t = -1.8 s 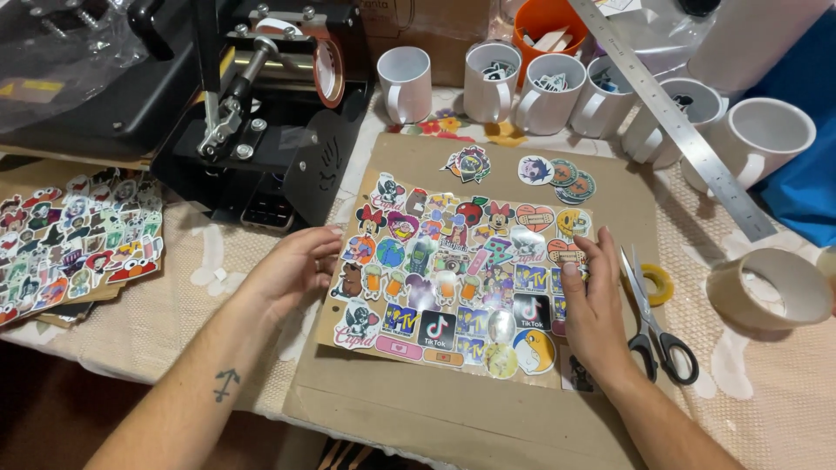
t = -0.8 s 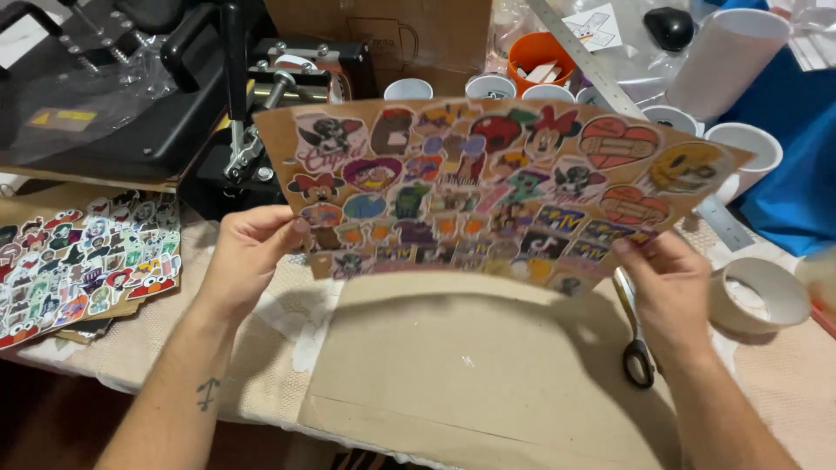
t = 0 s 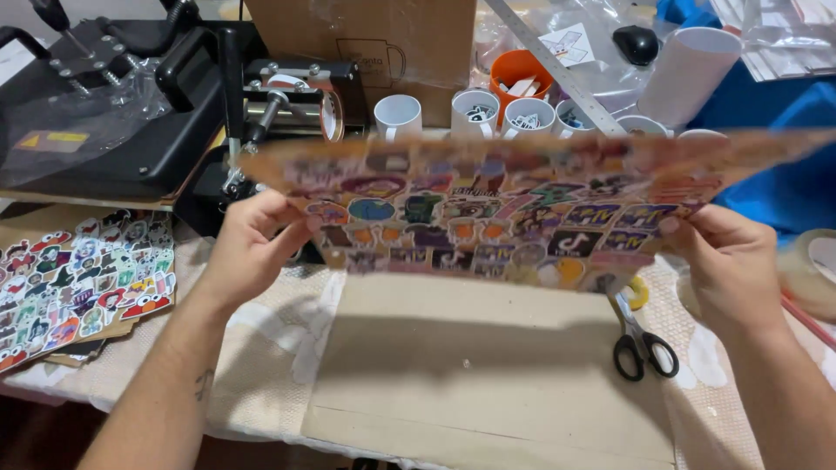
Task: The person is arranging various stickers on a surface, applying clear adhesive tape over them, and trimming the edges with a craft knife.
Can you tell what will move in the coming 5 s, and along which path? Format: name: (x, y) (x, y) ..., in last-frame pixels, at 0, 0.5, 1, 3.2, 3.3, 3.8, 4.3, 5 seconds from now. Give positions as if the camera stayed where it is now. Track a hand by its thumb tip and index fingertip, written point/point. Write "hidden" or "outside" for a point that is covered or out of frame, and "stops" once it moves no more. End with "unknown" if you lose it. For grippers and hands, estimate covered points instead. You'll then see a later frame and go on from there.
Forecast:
brown sheet with TikTok, MTV and cartoon stickers: (486, 219) (453, 266) (443, 282) (422, 326) (425, 330) (419, 303) (135, 388) (10, 307)
thin roll of wide packing tape: (724, 286) (724, 286) (724, 286) outside outside hidden hidden hidden
left hand: (318, 225)/(328, 207) (314, 269)/(318, 268) (314, 278)/(316, 272) (318, 319)/(316, 296) (319, 319)/(321, 296) (293, 321)/(298, 295) outside outside
right hand: (666, 222)/(659, 213) (602, 271)/(587, 261) (569, 292)/(559, 275) (831, 341)/(833, 324) (772, 314)/(796, 287) (562, 341)/(574, 282) (313, 374)/(312, 329) (279, 362)/(285, 307)

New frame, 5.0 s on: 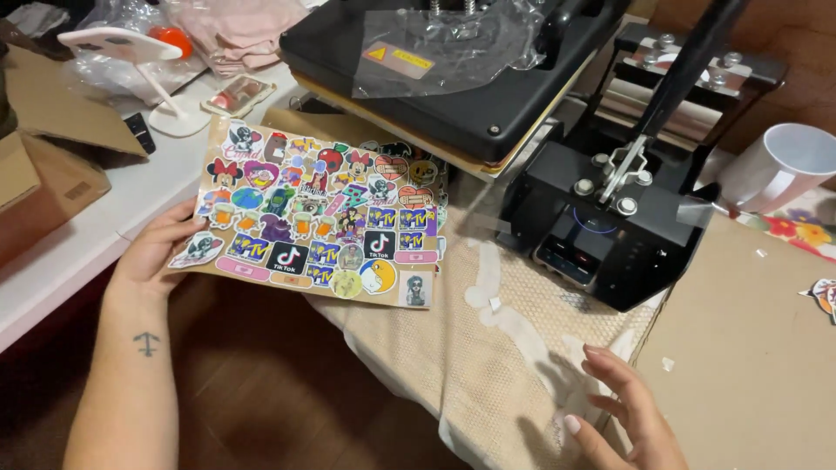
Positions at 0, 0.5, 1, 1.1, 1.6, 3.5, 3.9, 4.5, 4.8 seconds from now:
brown sheet with TikTok, MTV and cartoon stickers: (320, 215) (332, 185) (348, 190) (351, 188) (336, 169) (361, 201) (439, 229) stops
brown sheet with Elmo and witch stickers: (372, 141) (372, 141) (372, 141) (341, 256) (345, 210) (367, 276) (411, 285) stops
blank glossy brown sheet: hidden hidden (382, 272) (382, 272) (357, 243) outside outside outside outside
left hand: (206, 227)/(221, 200) (229, 194)/(237, 170) (259, 188)/(240, 162) (299, 205)/(285, 176) (321, 219)/(343, 204) (320, 270)/(343, 239) (380, 294)/(381, 262) outside/(650, 434) (486, 310)/(498, 292)
right hand: (571, 418)/(586, 356) (498, 370)/(496, 325) (430, 249)/(456, 238) (429, 237)/(449, 232) (405, 278)/(389, 246) outside outside outside outside

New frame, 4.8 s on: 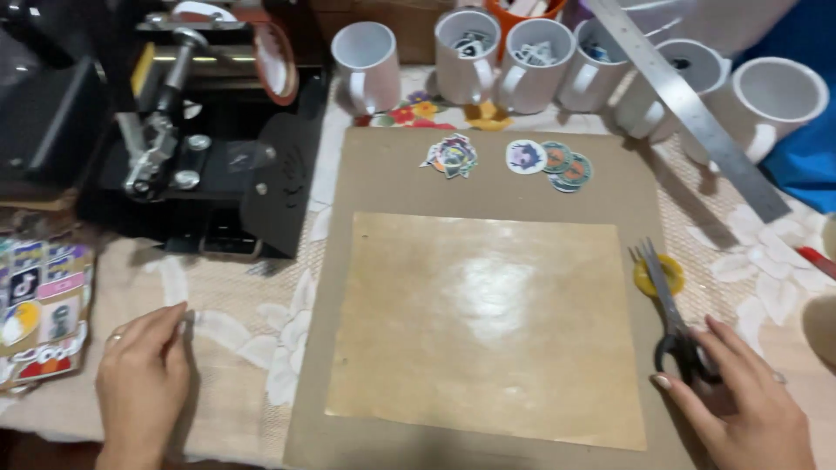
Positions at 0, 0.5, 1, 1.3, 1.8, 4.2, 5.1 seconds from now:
thin roll of wide packing tape: (824, 329) (824, 329) (824, 329) (824, 329) (824, 329) (824, 329) (557, 268)
black-handled scissors: (677, 326) (721, 329) (756, 332) (771, 341) stops
small yellowish tape scrap: hidden hidden (309, 319) (368, 334) hidden hidden hidden
left hand: (176, 332)/(184, 307) (204, 318)/(206, 303) (295, 322)/(305, 310) (360, 341)/(370, 330) (609, 347)/(609, 317) (376, 201)/(393, 150) (577, 425)/(573, 171)

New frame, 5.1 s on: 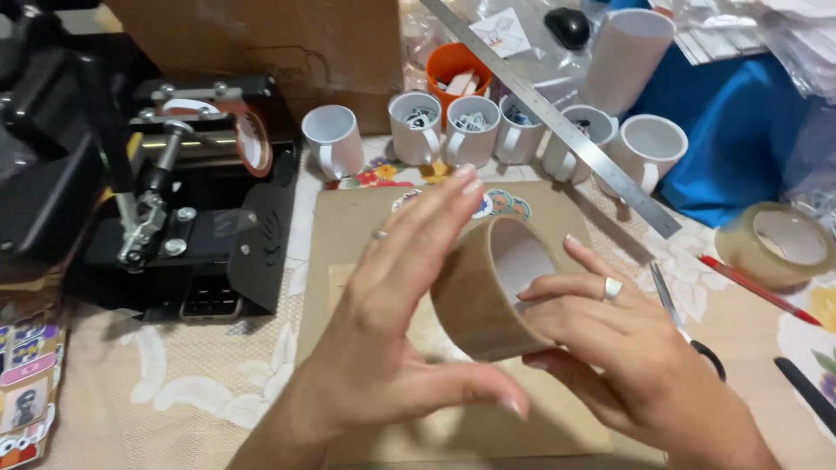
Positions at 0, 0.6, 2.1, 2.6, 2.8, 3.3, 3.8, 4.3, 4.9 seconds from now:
thin roll of wide packing tape: (496, 287) (475, 243) (519, 285) (490, 368) (486, 366) (543, 366) (624, 306) (657, 333) (655, 338)
left hand: (501, 385)/(471, 204) (503, 315)/(464, 197) (455, 245)/(457, 260) (372, 329)/(379, 343) (329, 333)/(337, 346) (176, 342)/(182, 344) (346, 305)/(353, 311) (338, 331)/(335, 321) (319, 346)/(329, 332)
right hand: (537, 355)/(527, 334) (505, 320)/(500, 307) (548, 379)/(580, 288) (484, 448)/(513, 391) (490, 433)/(498, 375) (573, 390)/(579, 348) (635, 293)/(635, 270) (686, 332)/(687, 300) (679, 342)/(692, 297)

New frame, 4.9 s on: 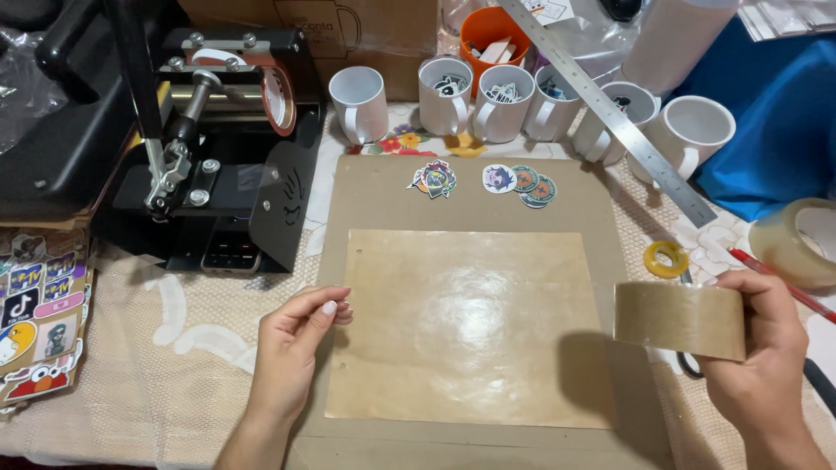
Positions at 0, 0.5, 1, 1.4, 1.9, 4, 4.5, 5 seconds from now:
thin roll of wide packing tape: (679, 319) (699, 359) (741, 371) (701, 292) (729, 269) (626, 232) (626, 233) (635, 231)
left hand: (333, 305)/(344, 292) (341, 336)/(333, 313) (347, 314)/(347, 312) (350, 249)/(348, 249) (333, 248)/(312, 247) (344, 244)/(349, 227) stops
right hand: (697, 331)/(717, 286) (728, 363)/(736, 315) (803, 343)/(768, 349) (703, 314)/(729, 294) (748, 314)/(763, 257) unknown

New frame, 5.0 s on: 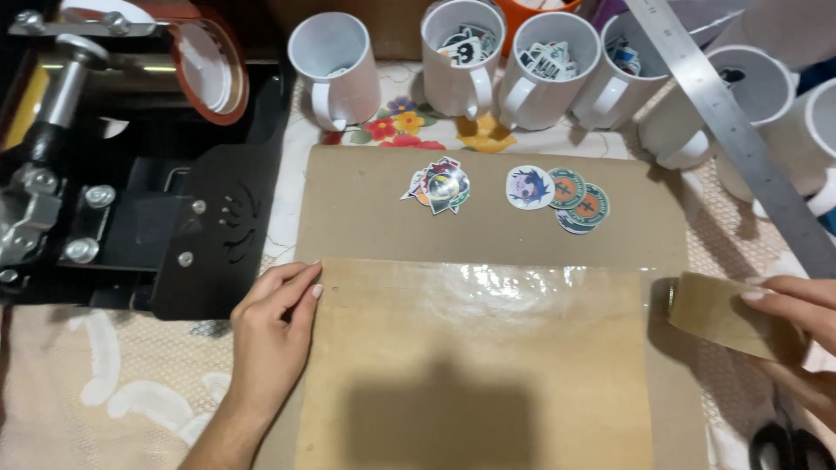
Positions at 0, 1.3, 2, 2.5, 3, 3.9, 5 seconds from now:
thin roll of wide packing tape: (731, 315) (708, 299) (697, 300) (703, 301) (697, 307) (721, 313) (714, 306)
left hand: (312, 286)/(321, 263) (317, 286)/(322, 266) (366, 325)/(356, 266) (480, 381)/(449, 276) (552, 390)/(539, 287) (618, 412)/(645, 317) (612, 412)/(633, 320)
right hand: (762, 360)/(757, 288) (698, 312)/(693, 280) (721, 308)/(681, 274) (711, 302)/(684, 274) (708, 319)/(684, 280) (751, 334)/(717, 277) (778, 332)/(749, 262)

